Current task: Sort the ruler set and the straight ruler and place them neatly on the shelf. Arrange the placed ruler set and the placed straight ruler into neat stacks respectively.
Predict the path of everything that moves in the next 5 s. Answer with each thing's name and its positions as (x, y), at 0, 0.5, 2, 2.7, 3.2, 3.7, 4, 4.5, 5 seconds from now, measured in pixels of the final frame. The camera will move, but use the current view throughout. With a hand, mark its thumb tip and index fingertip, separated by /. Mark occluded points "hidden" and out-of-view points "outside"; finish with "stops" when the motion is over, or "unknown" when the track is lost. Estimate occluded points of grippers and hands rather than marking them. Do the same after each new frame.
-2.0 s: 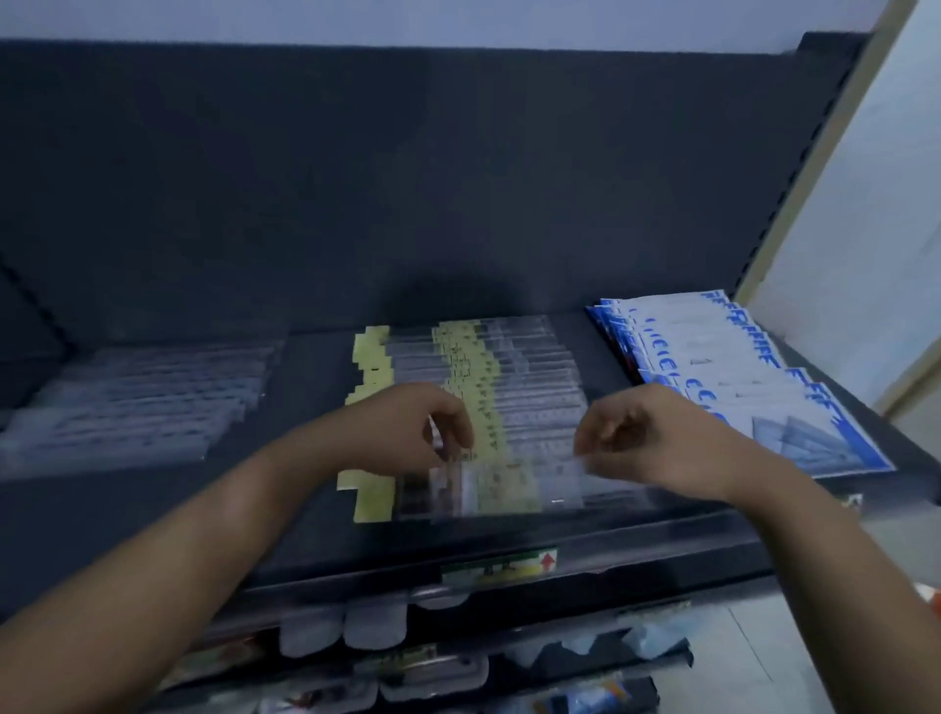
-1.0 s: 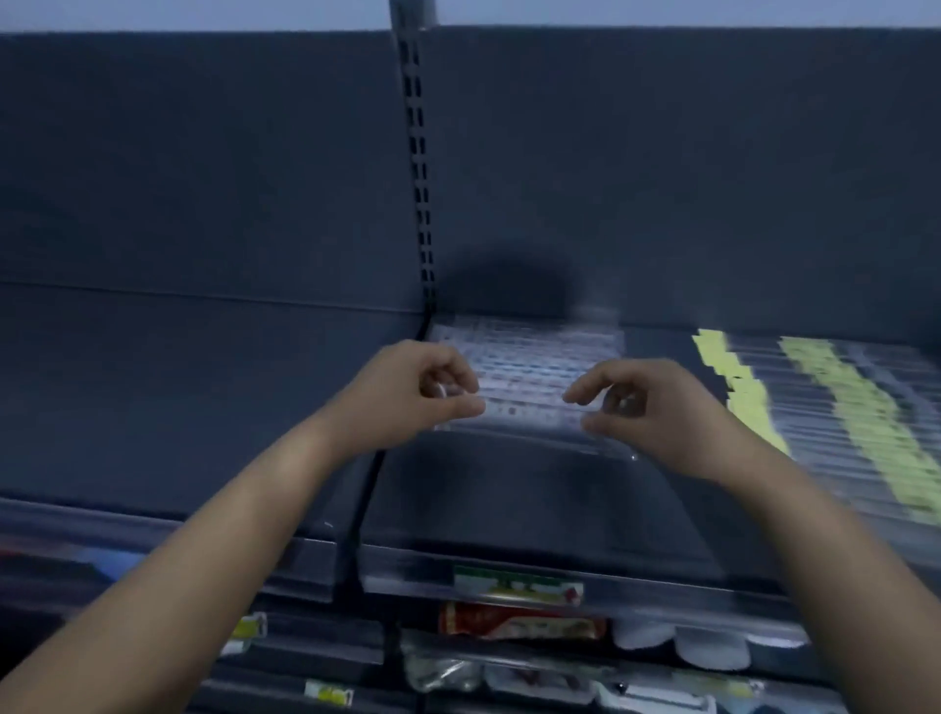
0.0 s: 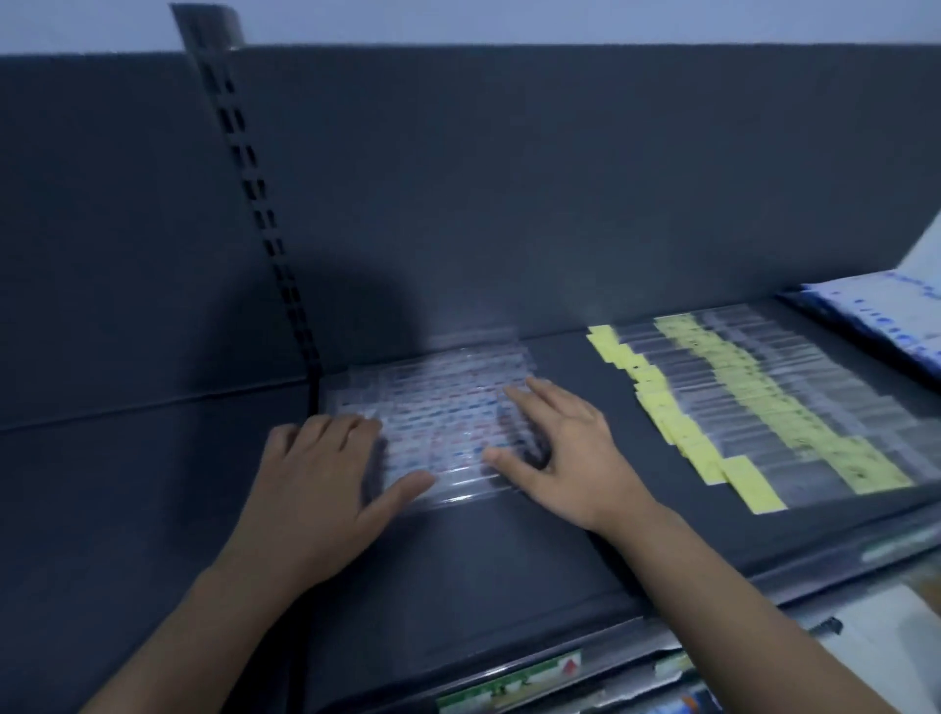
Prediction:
clear ruler in plastic sleeve: (448, 483) (499, 539) hidden hidden hidden hidden hidden hidden hidden
stack of blue-and-white ruler set packs: (890, 312) (890, 312) (821, 388) (835, 392) (772, 340) (742, 317) (747, 322) (749, 317) (749, 311)
left hand: (423, 472)/(382, 442) (811, 464)/(633, 364) outside/(913, 304) outside (929, 352)/(830, 275) (879, 318)/(806, 290) (881, 324)/(801, 295) (871, 326)/(853, 295) (885, 325)/(857, 294)
right hand: (486, 450)/(501, 381) (929, 460)/(940, 345) outside outside outside/(917, 274) (907, 314)/(870, 280) (923, 309)/(860, 291) (922, 316)/(879, 260) (917, 317)/(875, 260)

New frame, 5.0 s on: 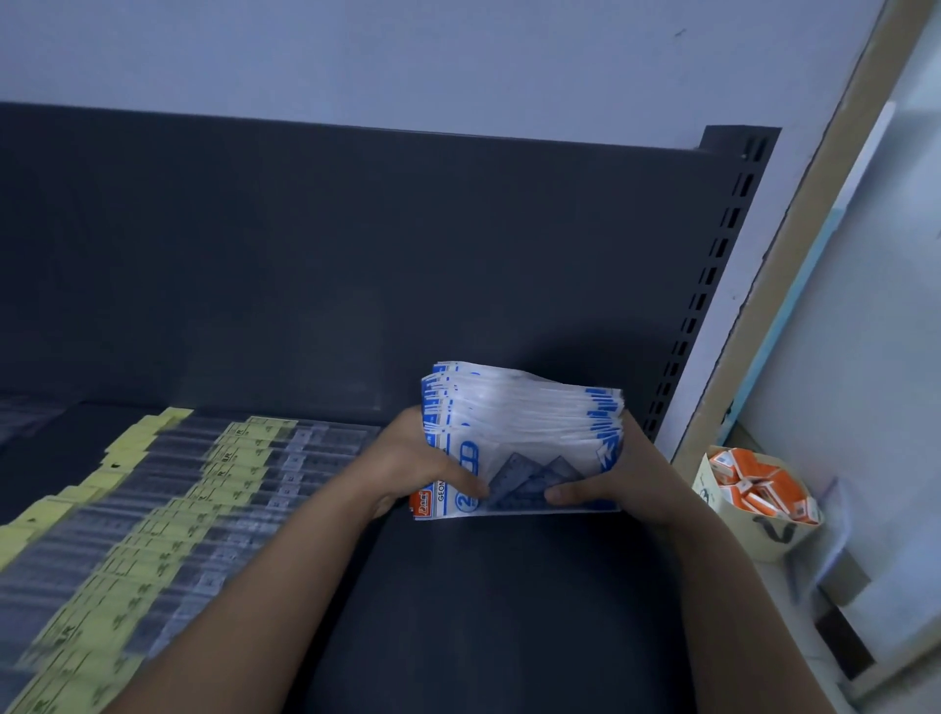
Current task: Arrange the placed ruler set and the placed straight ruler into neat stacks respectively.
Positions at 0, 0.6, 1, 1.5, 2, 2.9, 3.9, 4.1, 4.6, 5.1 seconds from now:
left hand: (477, 506)/(481, 451) (476, 487)/(458, 397) (476, 483)/(469, 420) (466, 507)/(471, 448) (478, 384)/(467, 402) (477, 391)/(468, 412) (468, 509)/(473, 421) (469, 509)/(474, 422) (459, 495)/(442, 385) (440, 372)/(469, 407)
right hand: (548, 509)/(569, 412) (545, 504)/(578, 408) (547, 503)/(578, 443) (547, 517)/(556, 427) (585, 402)/(565, 410) (532, 471)/(549, 413) (538, 499)/(567, 427) (539, 502)/(565, 426) (568, 425)/(574, 412) (622, 393)/(565, 417)

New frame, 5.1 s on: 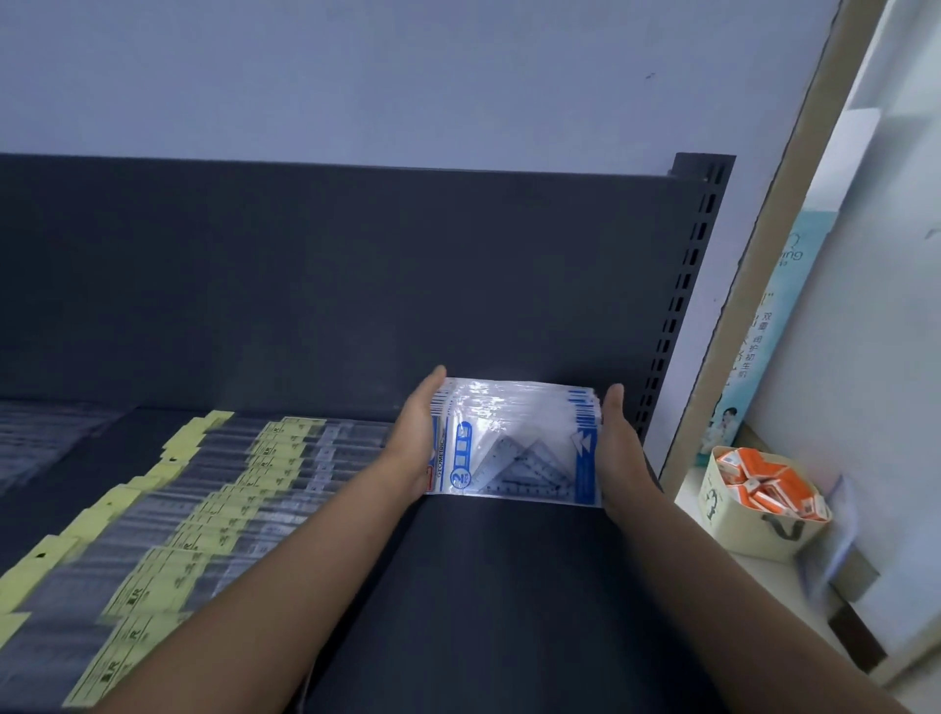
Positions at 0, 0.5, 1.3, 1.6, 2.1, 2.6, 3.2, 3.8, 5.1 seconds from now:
stack of blue-and-white ruler set packs: (516, 442) (513, 444) (516, 461) (518, 466) (515, 490) (516, 517) (519, 523) stops
left hand: (452, 371)/(478, 402) (467, 393)/(465, 414) (479, 421)/(448, 394) (480, 430)/(461, 407) (495, 439)/(472, 389) (500, 438)/(462, 415) (453, 423)/(450, 424) (458, 426)/(460, 425) (459, 421)/(452, 427)
right hand: (612, 386)/(564, 411) (589, 399)/(598, 387) (547, 424)/(599, 387) (539, 433)/(586, 410) (532, 445)/(565, 397) (517, 467)/(542, 425) (577, 432)/(572, 456) (583, 420)/(593, 426) (581, 422)/(582, 419)

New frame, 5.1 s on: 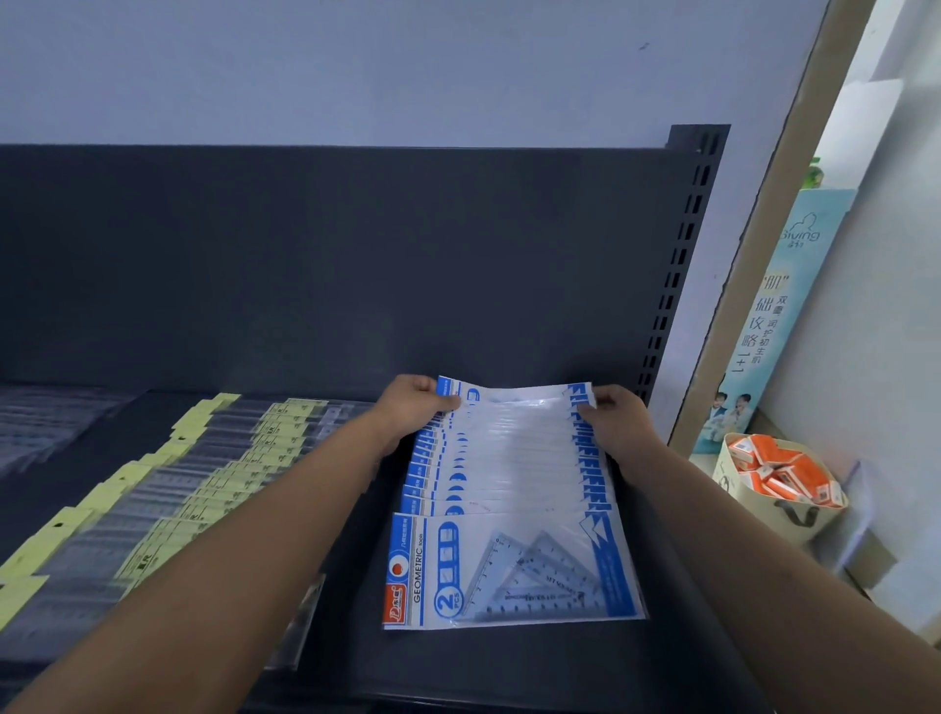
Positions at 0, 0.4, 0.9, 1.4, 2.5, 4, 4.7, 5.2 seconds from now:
stack of blue-and-white ruler set packs: (513, 504) (515, 503) (514, 507) (513, 517) stops
left hand: (457, 400)/(449, 406) (458, 394)/(447, 402) (466, 389)/(435, 390) (508, 455)/(490, 405) (464, 596)/(501, 449) (442, 415)/(443, 407) (458, 384)/(453, 393) (444, 391)/(440, 392)
right hand: (579, 401)/(580, 398) (584, 400)/(582, 404) (573, 399)/(592, 386) (526, 449)/(546, 408) (500, 596)/(513, 457) (590, 414)/(590, 423) (583, 396)/(587, 398) (588, 400)/(591, 399)

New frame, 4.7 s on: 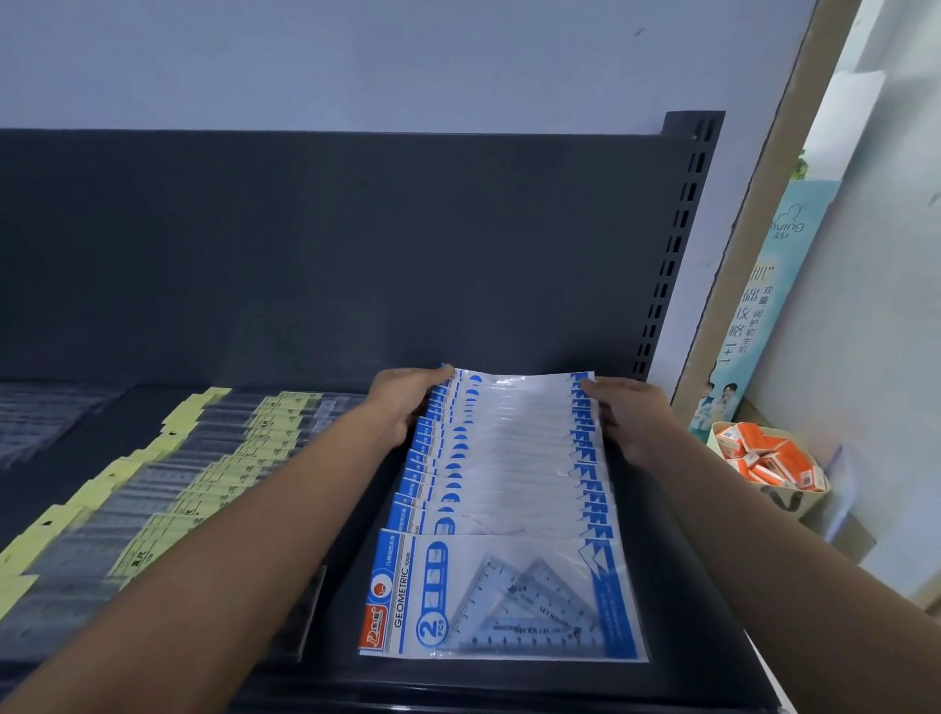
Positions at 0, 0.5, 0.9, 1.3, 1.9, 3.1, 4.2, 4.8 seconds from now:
bunch of yellow-tagged straight rulers: (213, 498) (213, 498) (213, 498) (213, 498) (213, 498) (243, 515) (299, 443) (290, 437)
left hand: (454, 374)/(449, 384) (441, 382)/(436, 383) (431, 389)/(420, 384) (476, 585)/(489, 439) (486, 599)/(494, 459) (46, 628)/(201, 480) (179, 481)/(255, 386) (192, 467)/(217, 414)
right hand: (579, 384)/(583, 387) (584, 389)/(587, 388) (585, 400)/(593, 385) (500, 569)/(530, 443) (510, 576)/(534, 453) (169, 654)/(227, 479) (229, 481)/(329, 400) (244, 472)/(308, 416)

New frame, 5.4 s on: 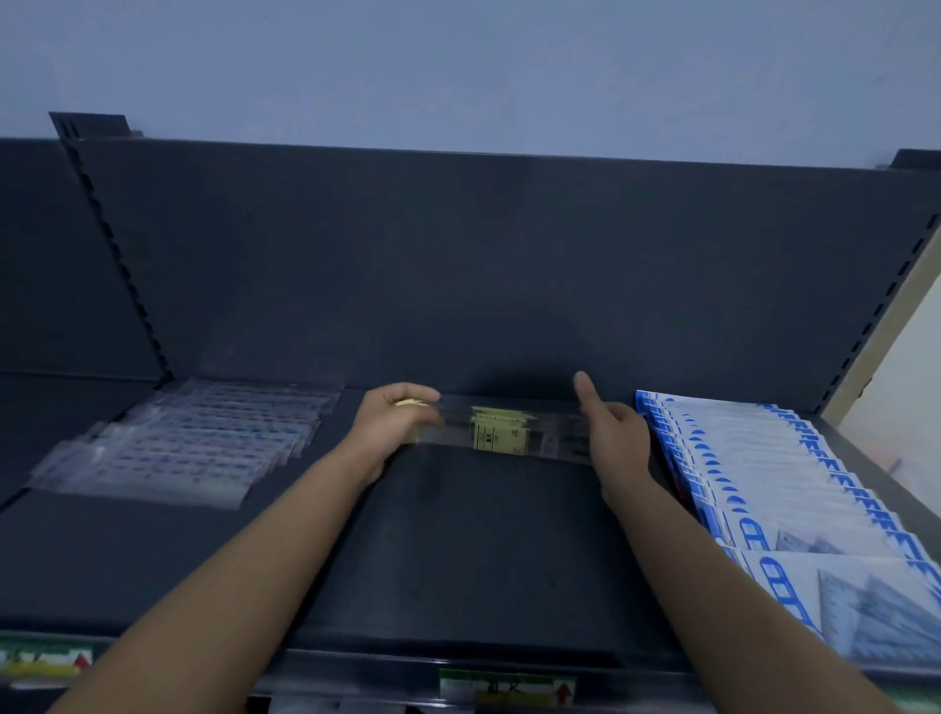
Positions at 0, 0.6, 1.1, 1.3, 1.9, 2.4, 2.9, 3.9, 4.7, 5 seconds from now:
bunch of yellow-tagged straight rulers: (501, 431) (501, 424) (501, 423) (501, 425) (497, 433) (497, 422) (498, 419) (523, 347) (515, 354) (505, 354)
left hand: (443, 422)/(442, 405) (447, 434)/(443, 398) (426, 364)/(424, 384) (422, 361)/(424, 386) (475, 448)/(453, 420) (463, 442)/(441, 415) (453, 396)/(442, 386) (563, 348)/(542, 324) (540, 365)/(560, 326) (530, 370)/(545, 317)
right hand: (573, 377)/(574, 412) (567, 398)/(567, 399) (594, 384)/(584, 389) (595, 388)/(577, 391) (563, 393)/(565, 423) (558, 447)/(551, 404) (555, 434)/(572, 392) (477, 407)/(487, 377) (490, 437)/(485, 398) (473, 430)/(473, 395)

